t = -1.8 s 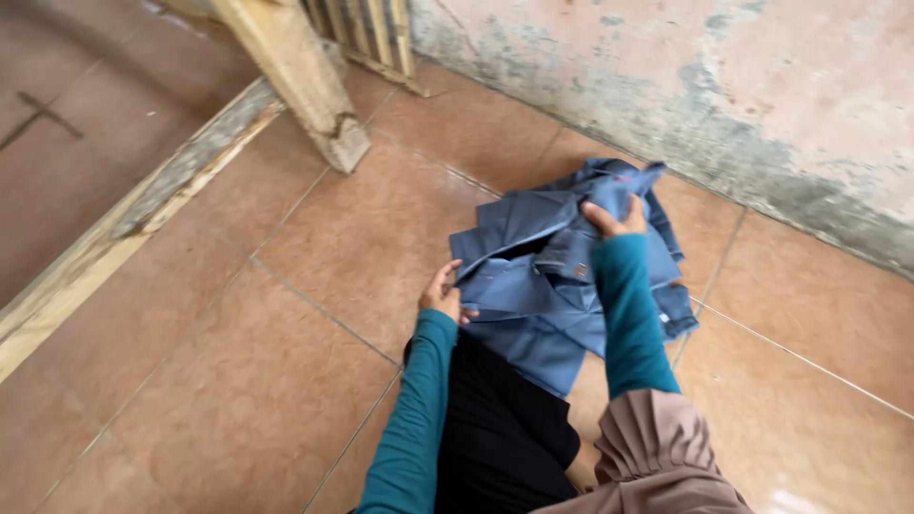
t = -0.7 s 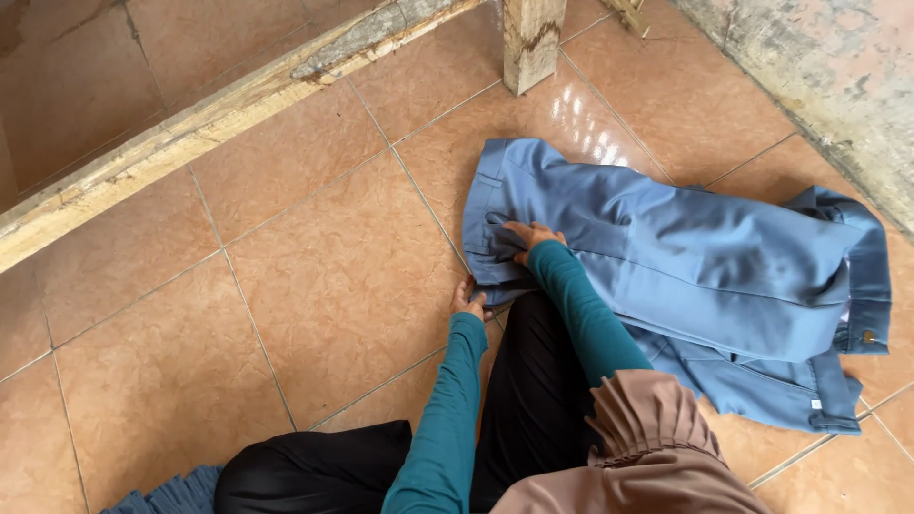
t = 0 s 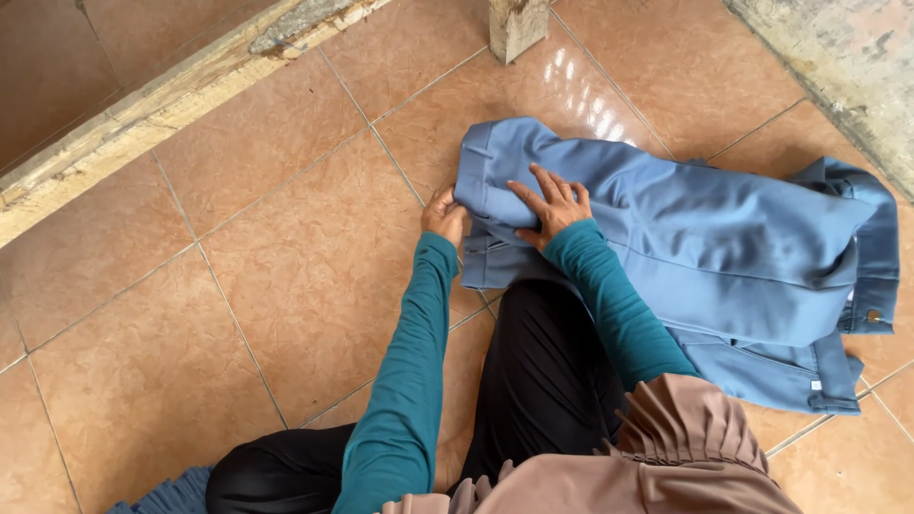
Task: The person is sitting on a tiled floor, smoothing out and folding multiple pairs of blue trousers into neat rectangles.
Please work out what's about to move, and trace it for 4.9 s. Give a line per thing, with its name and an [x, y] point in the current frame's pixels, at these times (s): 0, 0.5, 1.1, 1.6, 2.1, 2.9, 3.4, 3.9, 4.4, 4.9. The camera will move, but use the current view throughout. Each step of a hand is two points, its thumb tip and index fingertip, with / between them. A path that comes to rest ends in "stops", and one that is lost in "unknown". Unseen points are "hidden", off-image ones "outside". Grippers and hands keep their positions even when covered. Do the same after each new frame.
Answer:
blue trousers: [657, 236] [658, 243] [650, 240] [632, 241] [541, 242] [529, 245] [535, 247] [482, 254] [409, 291] [353, 301]
left hand: [465, 210]/[471, 196] [441, 266]/[447, 287] [475, 254]/[465, 247] [452, 252]/[422, 261] [341, 323]/[319, 323] [323, 326]/[315, 308] [414, 321]/[424, 339] [341, 342]/[349, 353] [368, 353]/[383, 365] [245, 376]/[277, 386]
right hand: [521, 236]/[512, 185] [516, 279]/[505, 225] [507, 213]/[514, 192] [489, 281]/[467, 253] [454, 305]/[415, 291] [486, 326]/[463, 317] [468, 325]/[457, 316] [464, 322]/[446, 315] [427, 340]/[414, 340] [441, 324]/[426, 319]

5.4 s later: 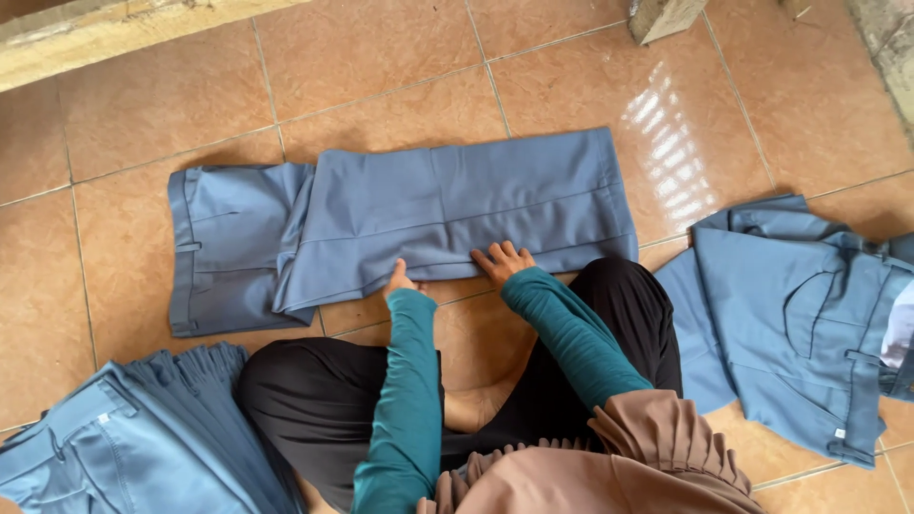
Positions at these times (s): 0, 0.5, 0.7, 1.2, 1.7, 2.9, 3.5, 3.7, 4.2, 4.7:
blue trousers: [400, 226] [365, 232] [354, 235] [359, 229] [363, 231] [367, 231] [371, 232] [376, 231] [372, 224] [369, 227]
left hand: [402, 257]/[401, 276] [323, 274]/[330, 298] [393, 291]/[385, 307] [405, 275]/[399, 255] [385, 278]/[384, 262] [389, 282]/[389, 276] [392, 276]/[394, 269] [447, 238]/[449, 216] [385, 209]/[373, 185] [473, 189]/[469, 162]
right hand: [492, 269]/[474, 254] [488, 286]/[462, 267] [531, 221]/[533, 208] [545, 200]/[561, 177] [531, 214]/[551, 209] [557, 228]/[562, 211] [552, 213]/[571, 188] [496, 217]/[497, 187] [507, 205]/[518, 183] [509, 206]/[519, 184]

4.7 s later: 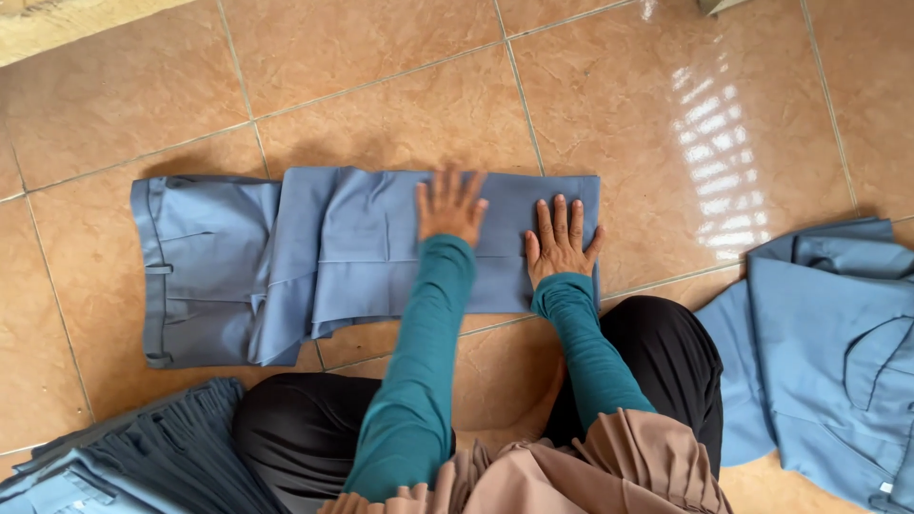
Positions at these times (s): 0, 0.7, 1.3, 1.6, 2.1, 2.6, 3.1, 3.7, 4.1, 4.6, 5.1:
blue trousers: [364, 254] [366, 254] [367, 258] [367, 259] [391, 261] [519, 251] [430, 256] [408, 248] [402, 242] [398, 245] [391, 256]
left hand: [485, 202]/[481, 171] [437, 270]/[417, 241] [439, 260]/[414, 235] [432, 259]/[405, 238] [449, 253]/[428, 239] [624, 248]/[599, 220] [434, 235]/[453, 229] [413, 256]/[388, 243] [415, 286]/[400, 269] [465, 320]/[460, 321] [496, 311]/[494, 313]
right hand: [529, 233]/[541, 204] [530, 236]/[543, 204] [533, 237]/[547, 207] [562, 247]/[613, 216] [596, 244]/[613, 213] [807, 259]/[815, 194] [525, 258]/[550, 172] [599, 225]/[603, 202] [589, 224]/[595, 206] [587, 253]/[589, 242] [580, 215]/[600, 203]

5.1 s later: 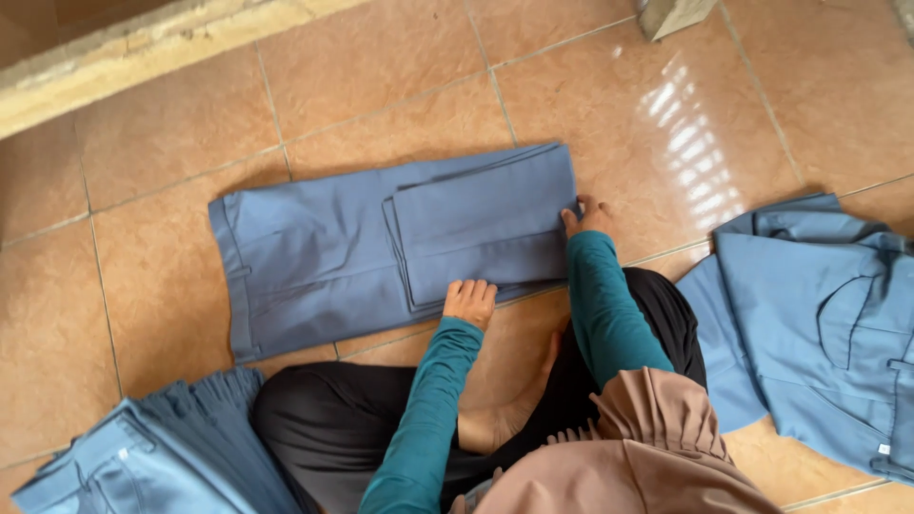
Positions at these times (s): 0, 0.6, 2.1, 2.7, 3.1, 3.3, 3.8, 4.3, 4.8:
left hand: [491, 290]/[490, 293] [550, 270]/[549, 277] [426, 245]/[398, 240] [473, 237]/[457, 209] [419, 237]/[404, 214] [438, 231]/[416, 205] [417, 206]/[402, 183] [445, 260]/[429, 234] [444, 298]/[422, 279]
right hand: [564, 211]/[581, 201] [573, 187]/[578, 186] [569, 191]/[570, 178] [478, 210]/[479, 186] [553, 200]/[572, 177] [519, 208]/[530, 177] [550, 174]/[566, 148] [517, 234]/[535, 204] [580, 242]/[611, 213]

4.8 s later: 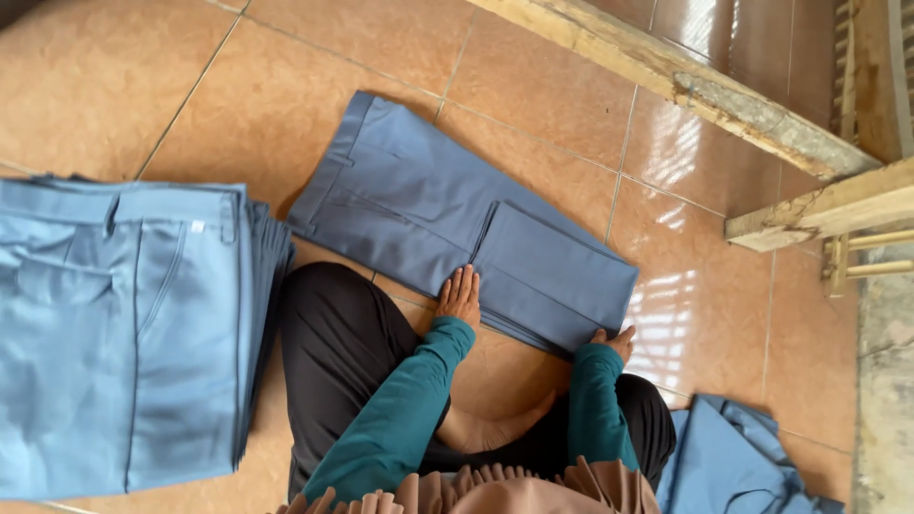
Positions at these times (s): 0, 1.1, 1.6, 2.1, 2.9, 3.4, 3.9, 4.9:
blue trousers: [454, 236] [500, 273] [505, 272] [515, 269] [500, 272] [510, 270] [502, 270] [512, 264]
left hand: [478, 299]/[478, 272] [514, 370]/[500, 377] [518, 373]/[520, 385] [449, 266]/[449, 251] [484, 282]/[475, 255] [480, 275]/[484, 248] [487, 272]/[490, 244] [494, 271]/[494, 242]
right hand: [600, 331]/[635, 326] [525, 264]/[554, 233] [518, 319]/[534, 296] [533, 318]/[553, 295] [533, 309]/[547, 290] [481, 279]/[489, 252] [585, 248]/[611, 242] [561, 309]/[579, 294]

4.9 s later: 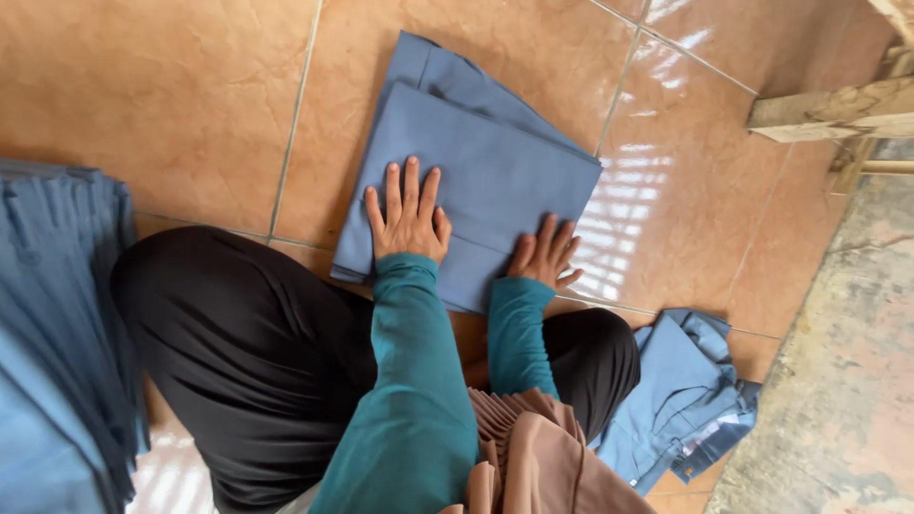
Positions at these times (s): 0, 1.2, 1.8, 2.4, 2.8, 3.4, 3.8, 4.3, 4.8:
blue trousers: [464, 186] [463, 145] [451, 194] [454, 215] [419, 250] [433, 157] [453, 185] [463, 216] [460, 207]
left hand: [437, 208]/[437, 167] [434, 168]/[426, 128] [376, 225]/[328, 188] [382, 234]/[337, 209] [357, 293]/[356, 270] [480, 236]/[473, 255] [372, 234]/[341, 228] [485, 275]/[490, 241] [365, 164]/[336, 127]
right hand: [525, 238]/[550, 218] [535, 220]/[565, 201] [530, 237]/[559, 211] [474, 330]/[514, 272] [475, 313]/[479, 265] [461, 246]/[477, 228] [490, 258]/[503, 241] [502, 242]/[523, 216] [502, 244]/[525, 219]

